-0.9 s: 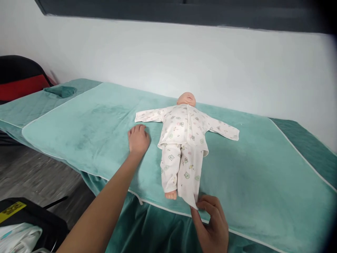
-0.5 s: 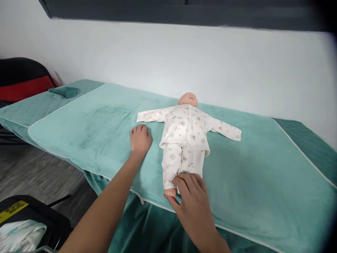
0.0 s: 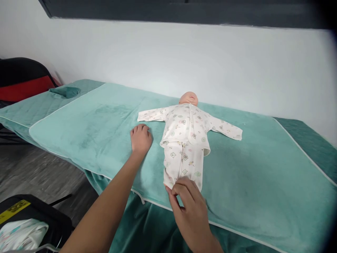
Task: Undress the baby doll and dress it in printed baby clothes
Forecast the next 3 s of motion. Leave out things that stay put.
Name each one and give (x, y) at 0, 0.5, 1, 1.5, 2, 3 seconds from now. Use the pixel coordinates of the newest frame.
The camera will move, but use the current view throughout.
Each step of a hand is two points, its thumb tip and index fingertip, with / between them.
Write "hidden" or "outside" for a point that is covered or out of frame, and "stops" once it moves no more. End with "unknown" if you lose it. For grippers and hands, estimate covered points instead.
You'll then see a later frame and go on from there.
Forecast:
cream printed baby pants: (183, 163) (182, 163) (181, 164) (180, 167) (178, 169) (179, 160)
left hand: (147, 132)/(150, 129) (147, 132)/(150, 129) (147, 133)/(150, 129) (147, 132)/(150, 129) (147, 132)/(150, 129) (176, 119)/(172, 114)
right hand: (171, 191)/(171, 198) (172, 189)/(172, 188) (173, 189)/(172, 195) (172, 197)/(165, 195) (203, 173)/(200, 168) (204, 120)/(202, 126)

